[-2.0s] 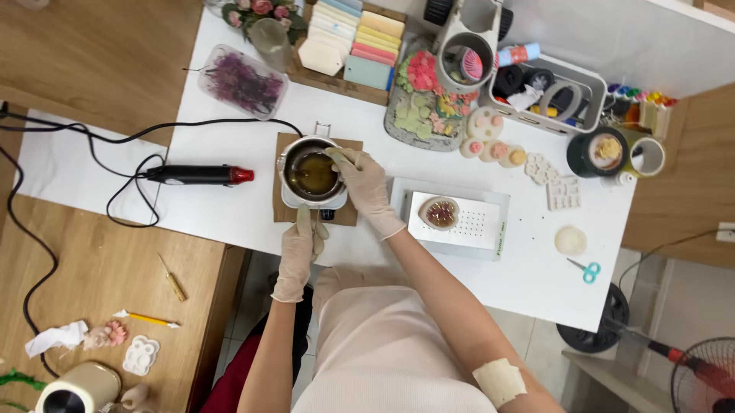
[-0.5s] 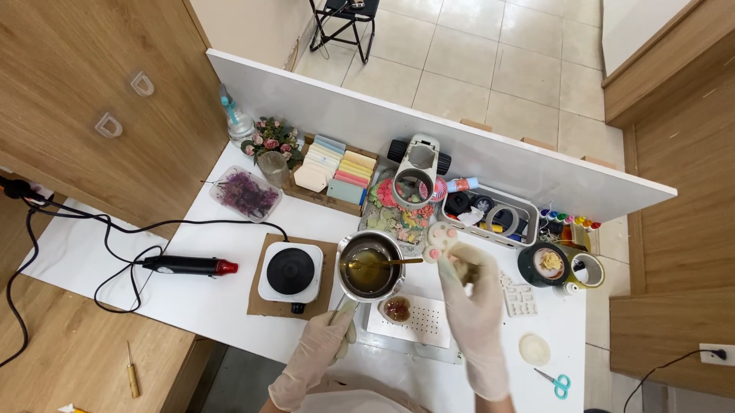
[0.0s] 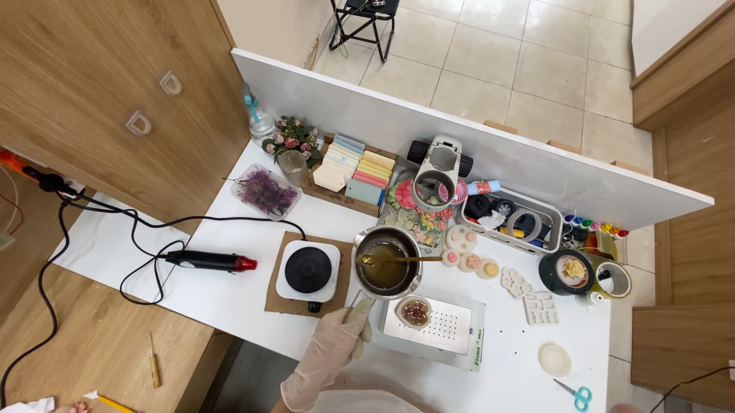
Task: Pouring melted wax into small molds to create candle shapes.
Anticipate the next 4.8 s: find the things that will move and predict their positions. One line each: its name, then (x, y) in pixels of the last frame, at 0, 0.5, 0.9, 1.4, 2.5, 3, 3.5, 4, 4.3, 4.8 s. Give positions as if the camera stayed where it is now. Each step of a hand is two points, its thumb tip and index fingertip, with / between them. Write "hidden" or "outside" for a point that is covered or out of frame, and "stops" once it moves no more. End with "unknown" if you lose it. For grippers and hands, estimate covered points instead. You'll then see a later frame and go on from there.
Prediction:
steel melting pot with handle: (386, 262) (376, 260) (391, 280) (403, 286) (393, 290) (394, 290) (396, 291) (400, 295) (399, 296) (387, 292)
long gold spoon: (404, 259) (404, 259) (404, 259) (415, 286) (432, 288) (427, 286) (426, 290) (425, 293) (424, 295) (433, 306)
left hand: (366, 303)/(363, 339) (359, 309)/(359, 341) (374, 329)/(372, 360) (386, 332)/(382, 365) (381, 339)/(375, 360) (381, 342)/(376, 360) (384, 343)/(378, 362) (385, 347)/(380, 363) (386, 348)/(380, 363) (376, 344)/(373, 361)

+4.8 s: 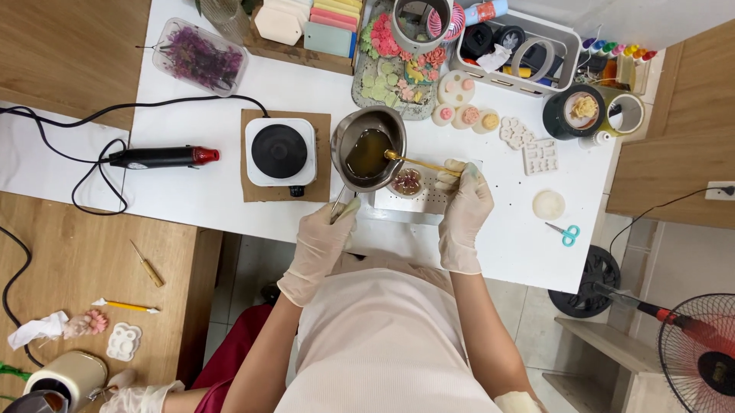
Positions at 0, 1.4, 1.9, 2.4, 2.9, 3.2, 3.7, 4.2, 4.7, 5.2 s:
steel melting pot with handle: (369, 149) (359, 155) (364, 156) (369, 162) (371, 161) (371, 162) (363, 162) (354, 159) (354, 158) (380, 159)
long gold spoon: (423, 164) (433, 197) (411, 156) (405, 160) (406, 162) (416, 165) (439, 177) (431, 189) (440, 181) (427, 165)
left hand: (357, 208)/(356, 224) (351, 213)/(349, 233) (355, 222)/(354, 235) (358, 228)/(354, 243) (361, 227)/(357, 242) (359, 230)/(357, 241) (357, 219)/(354, 240) (351, 219)/(348, 237) (350, 217)/(348, 235) (363, 215)/(357, 237)
right hand: (471, 167)/(453, 167) (467, 203)/(457, 202) (457, 167)/(444, 162) (448, 165)/(433, 162) (457, 165)/(440, 162) (465, 167)/(448, 166) (491, 181)/(472, 179) (467, 197)/(459, 194) (488, 180)/(471, 180) (477, 171)/(460, 167)

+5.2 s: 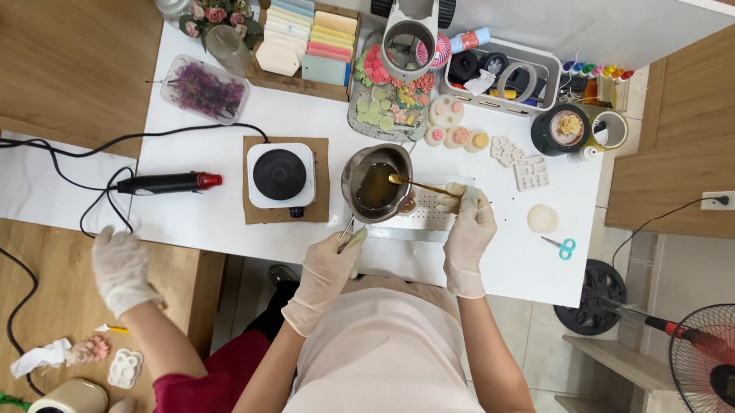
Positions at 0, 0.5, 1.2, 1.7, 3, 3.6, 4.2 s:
steel melting pot with handle: (377, 182) (386, 183) (390, 179) (363, 171) (358, 173) stops
long gold spoon: (423, 187) (426, 187) (426, 189) (431, 212) (413, 210) stops
left hand: (362, 238)/(357, 259) (369, 238)/(361, 255) (372, 231)/(363, 250) (351, 225)/(348, 238) (347, 227)/(343, 245) stops
right hand: (471, 191)/(455, 188) (461, 193)/(448, 189) (473, 197)/(459, 194) (480, 217)/(464, 216) (428, 228)/(429, 223) stops

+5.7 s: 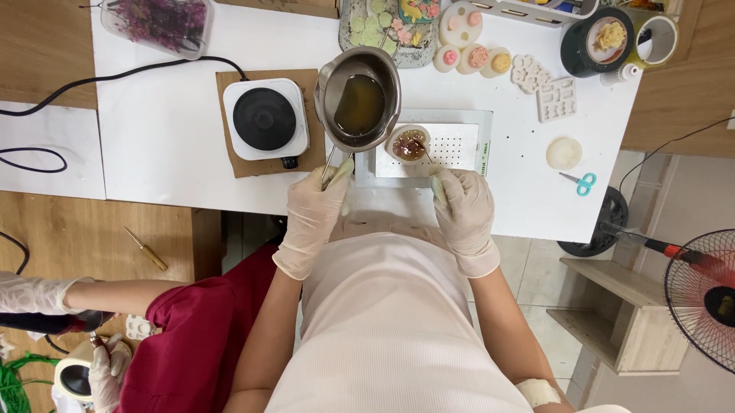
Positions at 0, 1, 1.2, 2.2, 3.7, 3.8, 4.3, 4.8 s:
steel melting pot with handle: (357, 99) (360, 98) (360, 97) (370, 97) (384, 102) (384, 103) (378, 100) (367, 97)
long gold spoon: (427, 154) (426, 161) (430, 160) (418, 108) (419, 101) (419, 101) (424, 108) (435, 128)
left hand: (350, 170)/(347, 188) (353, 170)/(349, 186) (353, 169)/(349, 186) (358, 167)/(354, 183) (365, 175)/(360, 181) (365, 175)/(359, 183) (363, 170)/(356, 187) (352, 165)/(349, 180)
right hand: (436, 177)/(439, 172) (440, 180)/(444, 175) (449, 178)/(451, 175) (471, 112)/(453, 110) (470, 107)/(450, 104) (471, 107)/(450, 105) (481, 113)/(462, 111) (492, 132)/(473, 131)

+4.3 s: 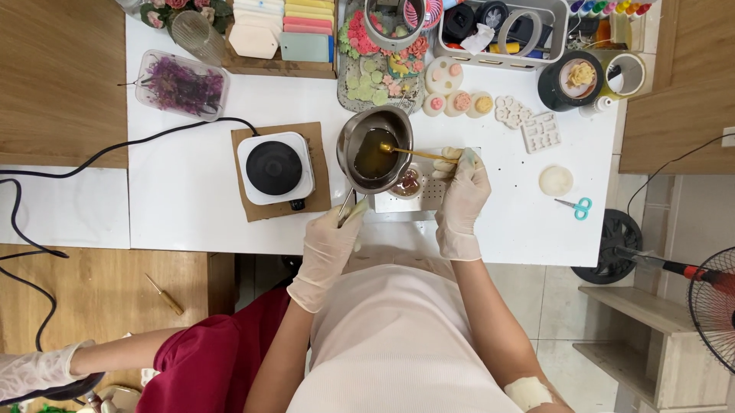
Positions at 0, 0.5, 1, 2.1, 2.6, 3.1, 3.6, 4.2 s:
long gold spoon: (417, 153) (429, 169) (436, 187) (427, 147) (419, 137) (412, 136) stops
left hand: (365, 211)/(360, 227) (355, 207)/(353, 221) (353, 206)/(349, 221) (368, 206)/(366, 223) (386, 215)/(385, 228) (386, 220)/(387, 228) (383, 217)/(383, 232) (382, 221)/(378, 233)
right hand: (469, 153)/(451, 153) (482, 169)/(464, 169) (486, 190)/(470, 188) (479, 146)/(461, 146) (458, 136)/(444, 134) (457, 127)/(440, 129) stops

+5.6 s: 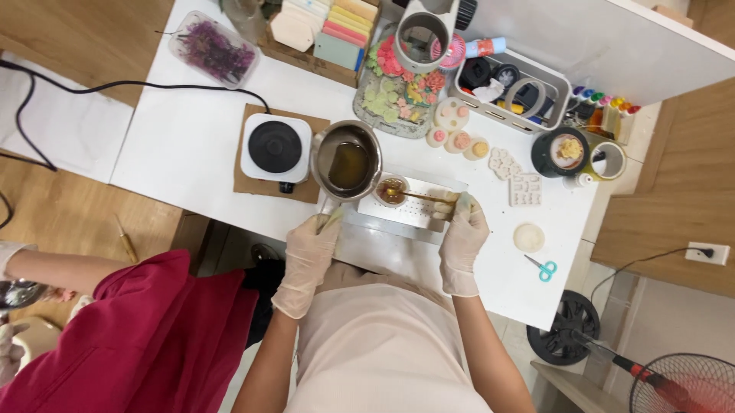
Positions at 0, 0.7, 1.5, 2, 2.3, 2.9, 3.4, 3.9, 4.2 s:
steel melting pot with handle: (346, 161) (355, 163) (363, 168) (363, 172) (365, 172) (375, 166) stops
long gold spoon: (420, 196) (420, 198) (416, 182) (406, 168) (409, 170) (421, 172) stops
left hand: (340, 217)/(341, 228) (347, 219)/(345, 234) (355, 221)/(351, 240) (357, 225)/(349, 244) (358, 226)/(350, 247) (364, 221)/(359, 243) stops
right hand: (466, 195)/(449, 196) (454, 202)/(443, 203) (461, 181)/(445, 180) (457, 169)/(438, 167) (459, 173)/(442, 171) (471, 182)/(453, 177) (451, 187)/(439, 180) stops

